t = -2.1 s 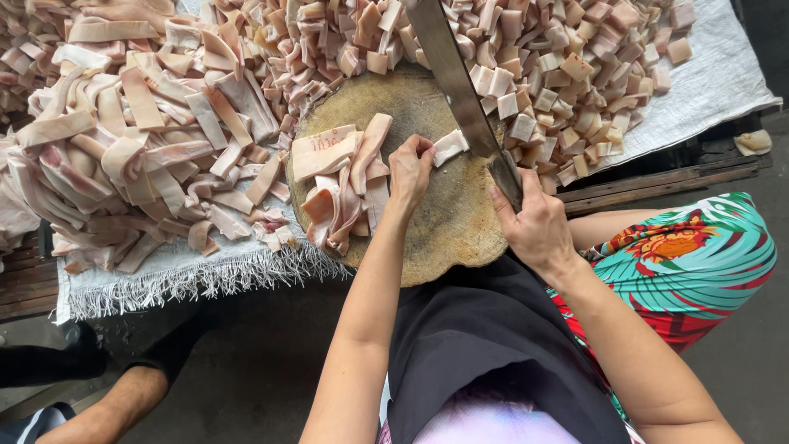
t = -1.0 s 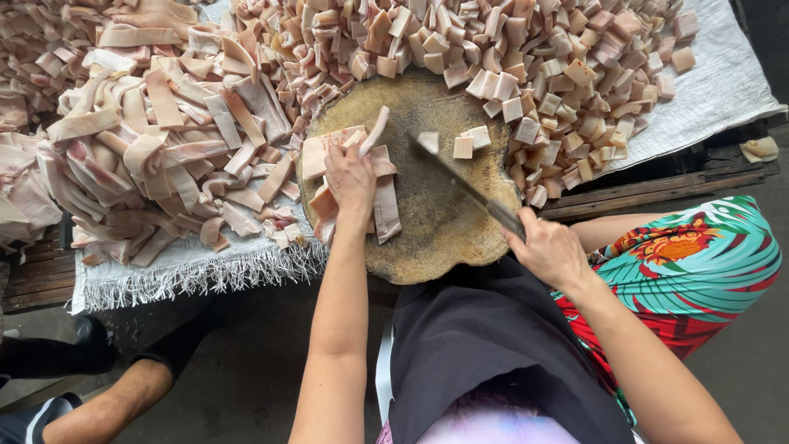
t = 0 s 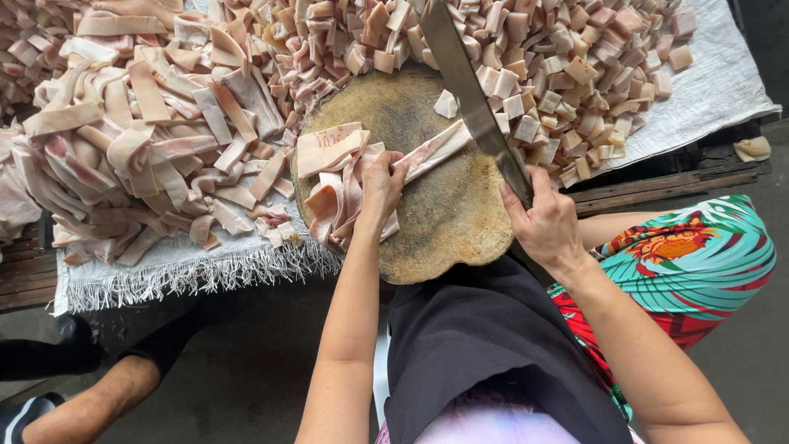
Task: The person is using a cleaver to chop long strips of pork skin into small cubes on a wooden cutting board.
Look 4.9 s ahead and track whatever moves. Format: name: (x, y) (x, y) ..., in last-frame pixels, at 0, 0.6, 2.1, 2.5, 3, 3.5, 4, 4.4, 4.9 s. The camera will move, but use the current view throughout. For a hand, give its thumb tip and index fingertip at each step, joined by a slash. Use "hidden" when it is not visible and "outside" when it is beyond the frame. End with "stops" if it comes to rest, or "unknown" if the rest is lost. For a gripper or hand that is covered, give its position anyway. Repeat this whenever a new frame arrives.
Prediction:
steel cleaver: (475, 105) (472, 107) (459, 84) (445, 130) (433, 142) (458, 92) (468, 82) (457, 160) (473, 142)
pork skin strip: (432, 152) (426, 159) (435, 151) (433, 157) (435, 154) (434, 136) hidden hidden hidden
pork skin strip: hidden hidden hidden (354, 204) (354, 204) (354, 204) (354, 204) (349, 182) (341, 147)
left hand: (406, 163)/(400, 157) (406, 169)/(400, 165) (423, 154)/(417, 149) (423, 155)/(419, 152) (426, 156)/(418, 149) (441, 146)/(423, 120) (403, 94)/(411, 82) (366, 158)/(369, 152) (344, 141)/(346, 147)
right hand: (503, 186)/(518, 172) (502, 178)/(515, 170) (490, 167)/(506, 154) (477, 185)/(492, 174) (462, 196)/(483, 191) (485, 169)/(494, 175) (494, 166)/(507, 157) (495, 211)/(508, 199) (500, 202)/(521, 193)

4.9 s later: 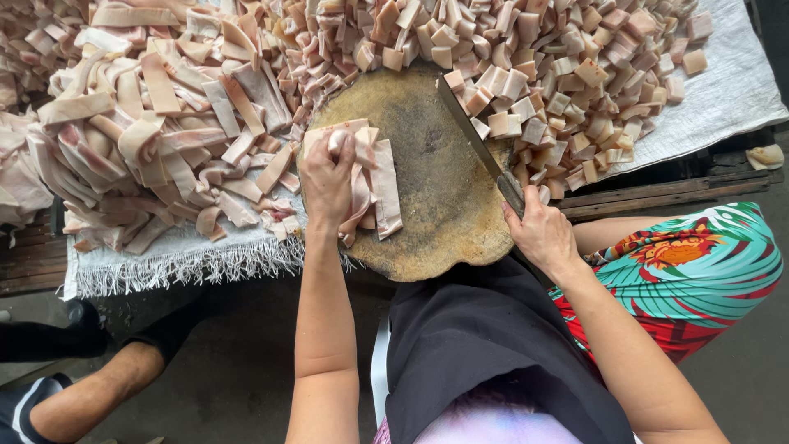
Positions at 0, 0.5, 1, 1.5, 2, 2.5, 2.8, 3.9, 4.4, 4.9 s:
steel cleaver: (480, 146) (483, 137) (445, 127) (459, 92) (460, 125) (462, 180) (478, 145) (480, 135) (452, 142) (449, 95)
pork skin strip: (348, 148) (434, 154) (442, 156) (441, 155) (440, 157) (433, 126) hidden hidden hidden hidden
wide pork skin strip: (386, 191) (386, 191) (386, 191) (386, 191) (386, 191) (386, 191) (385, 184) (424, 178) (419, 168) (404, 165)
left hand: (351, 142)/(353, 147) (415, 162)/(411, 160) (426, 168)/(419, 164) (431, 164)/(424, 162) (433, 164)/(424, 163) (379, 163)/(376, 151) (400, 197)/(377, 196) (402, 188)/(390, 175) (398, 185)/(393, 179) (394, 182)/(394, 174)
right hand: (505, 206)/(526, 198) (507, 199)/(525, 189) (474, 192)/(492, 183) (488, 177)/(505, 168) (489, 196)/(502, 193) (502, 230)/(520, 222) (505, 207)/(526, 204) (506, 204)/(523, 201) (481, 202)/(504, 193) (490, 180)/(507, 165)

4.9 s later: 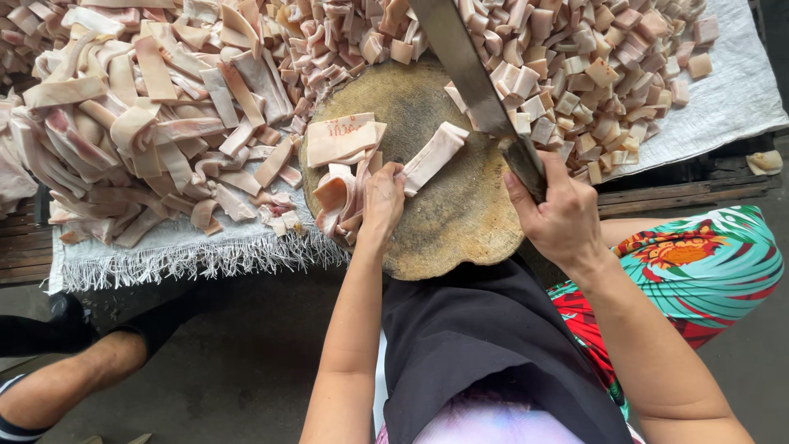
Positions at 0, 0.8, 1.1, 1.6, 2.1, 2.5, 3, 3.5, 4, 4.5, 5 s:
steel cleaver: (471, 86) (472, 94) (459, 142) (461, 95) (482, 96) (460, 151) (453, 127) (455, 96) (463, 135) (574, 118) (579, 57)
wide pork skin strip: (434, 157) (441, 168) (437, 173) (443, 166) (448, 163) (437, 165) (450, 162) (448, 162) (434, 161) hidden hidden
bunch of pork skin cubes: hidden hidden hidden hidden hidden (485, 105) (485, 105) (485, 105) (485, 105) (508, 76) outside
left hand: (402, 174)/(401, 167) (409, 176)/(407, 170) (406, 176)/(403, 170) (415, 174)/(412, 170) (424, 168)/(421, 164) (417, 170)/(413, 167) (429, 164)/(426, 163) (428, 162)/(426, 158) (424, 157)/(419, 150) (536, 127)/(529, 73) (476, 11)/outside
right hand: (509, 176)/(526, 161) (506, 190)/(524, 176) (489, 203)/(510, 195) (498, 195)/(516, 187) (514, 189)/(533, 178) (491, 209)/(512, 205) (481, 204)/(501, 197) (494, 201)/(510, 194) (493, 210)/(508, 210) (565, 198)/(577, 202) (566, 143)/(576, 148)

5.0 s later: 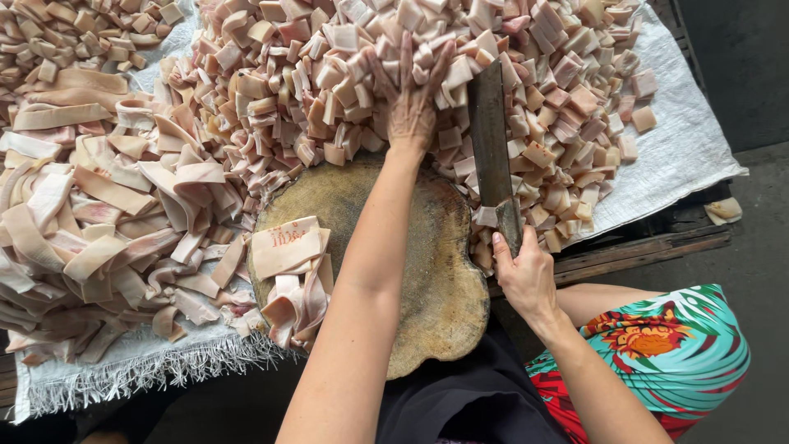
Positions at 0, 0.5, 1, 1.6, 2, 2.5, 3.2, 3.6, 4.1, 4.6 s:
steel cleaver: (493, 148) (478, 183) (443, 221) (454, 233) (461, 233) (458, 232) (395, 264) (445, 230) (465, 227) (409, 225)
red-stamped pork skin strip: (285, 234) (285, 234) (285, 234) (285, 234) (285, 234) (423, 227) (401, 237) (401, 237) (418, 243) (398, 257)
flat pork skin strip: (287, 255) (287, 255) (287, 255) (291, 257) (246, 241) (368, 244) (346, 247) (333, 275) stops
bunch of pork skin cubes: (413, 68) (389, 56) (357, 106) hidden hidden hidden hidden hidden hidden hidden
left hand: (394, 100)/(449, 45) (394, 74)/(421, 66) (270, 187)/(272, 159) (280, 267)/(274, 243) (241, 244)/(257, 228) (364, 238)/(374, 229) (360, 262)/(358, 248) (379, 269)/(351, 238) (396, 237)/(388, 232) (374, 260)/(370, 253)
right hand: (495, 234)/(508, 233) (492, 264)/(505, 259) (475, 297)/(487, 283) (485, 310)/(501, 294) (486, 309)/(504, 284) (481, 307)/(499, 286) (432, 324)/(448, 308) (475, 317)/(489, 297) (487, 303)/(508, 281) (451, 320)/(468, 295)

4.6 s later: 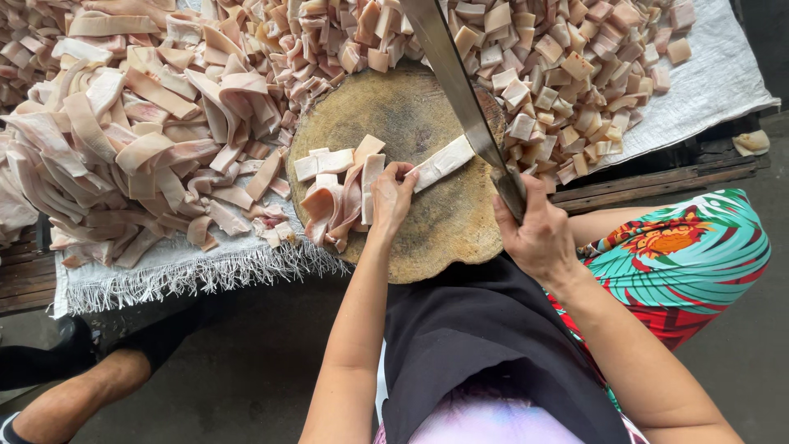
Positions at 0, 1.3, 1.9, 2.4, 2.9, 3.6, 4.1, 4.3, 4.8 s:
steel cleaver: (466, 105) (452, 97) (442, 101) (424, 132) (447, 157) (481, 131) (476, 95) (452, 143) (441, 97)
red-stamped pork skin strip: (441, 163) (438, 155) (435, 158) (428, 158) (425, 161) hidden hidden hidden hidden
flat pork skin strip: (372, 189) (372, 189) (372, 189) (372, 189) (372, 188) (435, 159) (438, 164) (438, 165) (429, 164)
left hand: (414, 172)/(410, 168) (423, 159)/(422, 155) (410, 155)/(412, 145) (419, 165)/(419, 154) (372, 212)/(353, 206) (422, 180)/(415, 165) (411, 173)/(407, 173) stops
right hand: (498, 202)/(516, 180) (487, 190)/(502, 174) (482, 199)/(496, 181) (458, 192)/(475, 184) (490, 228)/(501, 214) (506, 201)/(523, 195) (502, 186)/(518, 171) (481, 202)/(498, 188) (475, 193)/(490, 181)

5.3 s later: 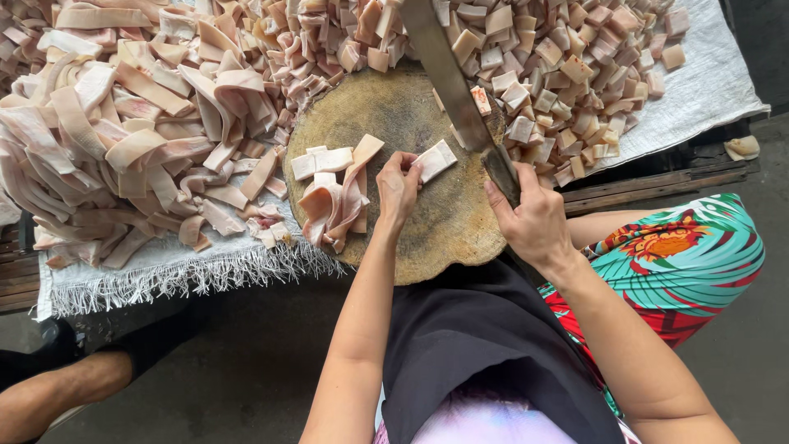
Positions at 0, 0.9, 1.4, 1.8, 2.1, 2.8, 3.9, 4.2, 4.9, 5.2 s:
steel cleaver: (456, 99) (427, 152) (445, 122) (446, 189) (481, 143) (482, 141) (486, 140) (486, 142) (456, 140) (473, 92)
long pork skin strip: (355, 175) (355, 175) (355, 175) (355, 165) (349, 166) (424, 187) (442, 179) (435, 161) (428, 171) (429, 169)
left hand: (418, 163)/(416, 159) (412, 159)/(405, 148) (399, 166)/(392, 147) (355, 174)/(342, 168) (346, 156)/(359, 160) (371, 224)/(360, 205) (417, 210)/(400, 192) (406, 162)/(399, 177) (398, 186)/(390, 184) (400, 185)/(396, 185)
right hand: (489, 185)/(505, 170) (459, 207)/(478, 197) (490, 205)/(500, 188) (490, 242)/(505, 229) (507, 212)/(523, 206) (504, 211)/(525, 205) (504, 212)/(526, 205) (509, 212)/(525, 202) (485, 196)/(505, 188) (503, 178)/(519, 167)

